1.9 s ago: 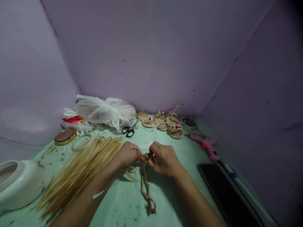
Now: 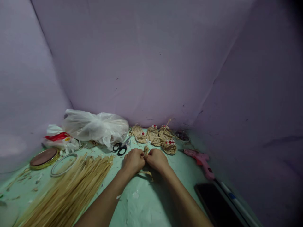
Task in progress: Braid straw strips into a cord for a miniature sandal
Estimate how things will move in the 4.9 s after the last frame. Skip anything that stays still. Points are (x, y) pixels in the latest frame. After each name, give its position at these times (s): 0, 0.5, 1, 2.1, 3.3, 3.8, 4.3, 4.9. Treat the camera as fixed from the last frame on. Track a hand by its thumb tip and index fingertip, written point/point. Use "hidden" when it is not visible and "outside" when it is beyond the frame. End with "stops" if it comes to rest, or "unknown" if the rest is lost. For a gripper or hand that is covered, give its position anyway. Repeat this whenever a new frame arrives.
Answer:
left hand: (142, 157)/(144, 157) (142, 159)/(143, 159) (143, 159)/(144, 160) (144, 159)/(146, 152) (144, 162)/(147, 162) (145, 157)/(143, 160) (150, 164)/(147, 166) (148, 160)/(150, 161)
right hand: (147, 156)/(148, 159) (150, 162)/(148, 161) (149, 169)/(147, 168) (146, 159)/(145, 157) (148, 155)/(146, 161) (146, 156)/(146, 161) (147, 157)/(147, 161) (146, 158)/(148, 163)

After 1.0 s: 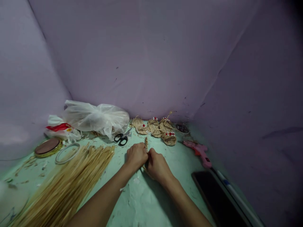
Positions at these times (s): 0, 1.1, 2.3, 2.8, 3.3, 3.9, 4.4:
left hand: (144, 149)/(144, 151) (144, 149)/(146, 143) (144, 152)/(147, 153) (145, 148)/(143, 151) (150, 154)/(148, 156) (148, 150)/(150, 152) unknown
right hand: (149, 159)/(147, 157) (147, 149)/(145, 147) (148, 145)/(146, 151) (146, 147)/(146, 152) (147, 147)/(148, 152) (146, 148)/(148, 153) (153, 151)/(151, 152)

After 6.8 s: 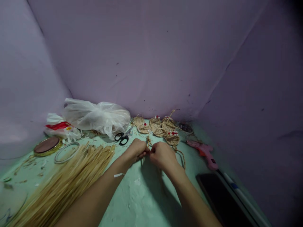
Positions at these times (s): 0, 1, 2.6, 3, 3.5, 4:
left hand: (148, 151)/(146, 153) (144, 153)/(142, 155) (147, 153)/(144, 152) (145, 154)/(143, 152) (144, 155)/(144, 156) (151, 158)/(148, 157)
right hand: (149, 153)/(151, 154) (146, 151)/(146, 152) (150, 156)/(150, 154) (145, 162)/(147, 166) (146, 153)/(148, 155) (149, 155)/(148, 155)

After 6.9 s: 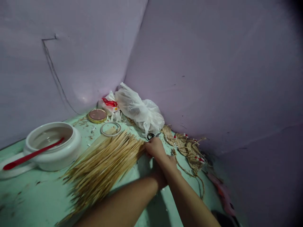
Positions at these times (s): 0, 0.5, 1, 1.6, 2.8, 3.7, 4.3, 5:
single straw strip: (138, 149) (162, 157) (194, 167) (178, 167) (174, 174) (173, 174) (167, 190) (169, 192)

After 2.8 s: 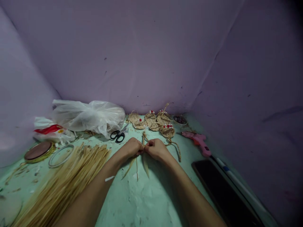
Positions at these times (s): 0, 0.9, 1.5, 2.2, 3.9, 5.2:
single straw strip: (145, 159) (144, 160) (137, 180) (139, 182) hidden hidden

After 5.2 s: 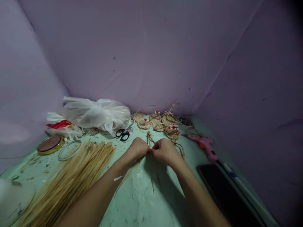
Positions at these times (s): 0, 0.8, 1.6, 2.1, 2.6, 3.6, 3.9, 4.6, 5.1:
braided straw cord: (150, 143) (147, 143) (148, 140) (149, 143) (149, 145) (147, 145) (147, 144) (146, 148) (147, 147)
right hand: (152, 151)/(153, 154) (148, 146)/(148, 149) (149, 150)/(149, 150) (149, 152)/(150, 153) (151, 151)/(150, 153) (150, 159)/(148, 162) (150, 146)/(148, 148) (146, 152)/(150, 155) (147, 151)/(150, 154)

